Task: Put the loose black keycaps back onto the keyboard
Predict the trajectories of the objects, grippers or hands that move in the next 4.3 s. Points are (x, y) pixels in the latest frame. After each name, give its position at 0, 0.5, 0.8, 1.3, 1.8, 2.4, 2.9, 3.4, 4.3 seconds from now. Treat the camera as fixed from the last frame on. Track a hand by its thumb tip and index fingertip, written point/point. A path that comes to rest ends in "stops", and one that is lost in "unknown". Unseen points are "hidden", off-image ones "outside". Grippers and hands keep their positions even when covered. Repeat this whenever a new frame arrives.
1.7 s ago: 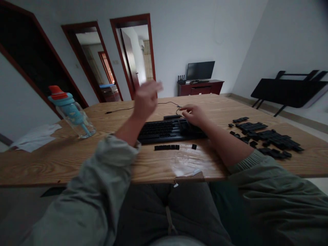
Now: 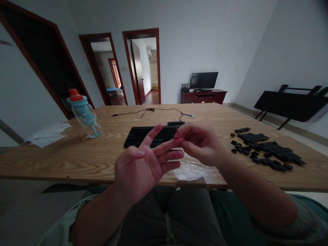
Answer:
left hand: (150, 150)/(164, 124) (139, 208)/(138, 194) (141, 205)/(137, 191) (126, 216)/(154, 166) (125, 213)/(160, 164) outside/(158, 211) unknown
right hand: (177, 145)/(175, 140) (197, 218)/(191, 199) (194, 210)/(198, 192) (194, 210)/(198, 191) (195, 210)/(198, 191) (195, 211)/(198, 191) (196, 210)/(198, 192) (195, 211)/(198, 192) (196, 210)/(198, 195)

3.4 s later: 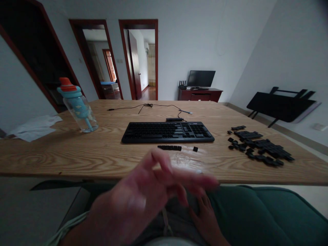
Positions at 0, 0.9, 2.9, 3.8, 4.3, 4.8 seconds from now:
left hand: (129, 197)/(145, 181) (149, 157)/(155, 145) (179, 162)/(172, 143) (131, 124)/(131, 123) stops
right hand: (191, 204)/(194, 186) (192, 204)/(194, 189) (235, 136)/(236, 136) (230, 138)/(230, 138) (233, 136)/(230, 136) (246, 144)/(241, 144)

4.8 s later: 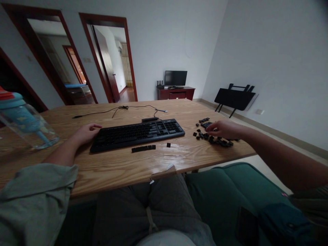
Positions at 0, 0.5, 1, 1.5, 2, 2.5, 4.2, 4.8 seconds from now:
right hand: (208, 134)/(206, 134) (205, 132)/(205, 132) (209, 125)/(207, 121) (227, 135)/(221, 132) (228, 140)/(225, 141) (223, 138)/(223, 139) (219, 122)/(217, 121) (213, 118)/(209, 117)

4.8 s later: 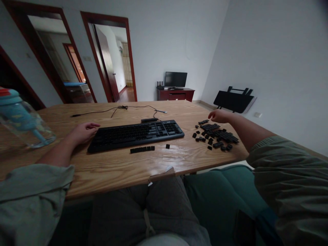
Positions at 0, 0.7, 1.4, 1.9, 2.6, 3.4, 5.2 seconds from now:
small black keycap: hidden (207, 123) (190, 109) (165, 115) (146, 120) (111, 123) hidden
left hand: (99, 130)/(100, 128) (100, 131)/(100, 128) (100, 130)/(100, 129) (94, 118)/(101, 111) (124, 124)/(129, 117) (111, 135)/(116, 126) unknown
right hand: (212, 120)/(208, 119) (211, 125)/(207, 126) (190, 110)/(187, 106) (165, 115)/(163, 114) (145, 122)/(145, 119) (107, 126)/(112, 120) (114, 133)/(115, 134)

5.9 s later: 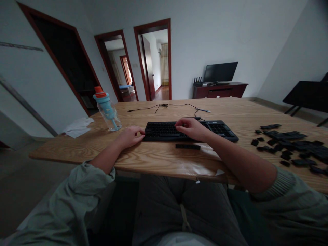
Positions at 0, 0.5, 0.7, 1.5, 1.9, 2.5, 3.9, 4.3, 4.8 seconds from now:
left hand: (143, 136)/(144, 135) (143, 137)/(146, 136) (144, 136)/(146, 136) (146, 137)/(146, 139) (147, 137)/(146, 139) (143, 140)/(148, 136) (143, 129)/(144, 127) (142, 127)/(140, 126) (143, 128)/(142, 129)
right hand: (176, 128)/(175, 129) (176, 131)/(175, 131) (176, 131)/(175, 132) (177, 134)/(175, 135) (178, 134)/(176, 134) (196, 206)/(189, 203) (215, 210)/(213, 193) (216, 213)/(213, 193) outside/(305, 177)

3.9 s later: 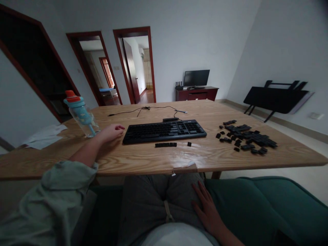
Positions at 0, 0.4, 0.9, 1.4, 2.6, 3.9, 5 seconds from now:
small black keycap: hidden hidden hidden hidden (220, 131) (175, 122) (175, 122)
right hand: (194, 201)/(193, 186) (195, 203)/(193, 186) (258, 165)/(248, 159) (257, 149)/(252, 147) (222, 133)/(221, 132) (177, 123)/(174, 123) (177, 123)/(174, 123)

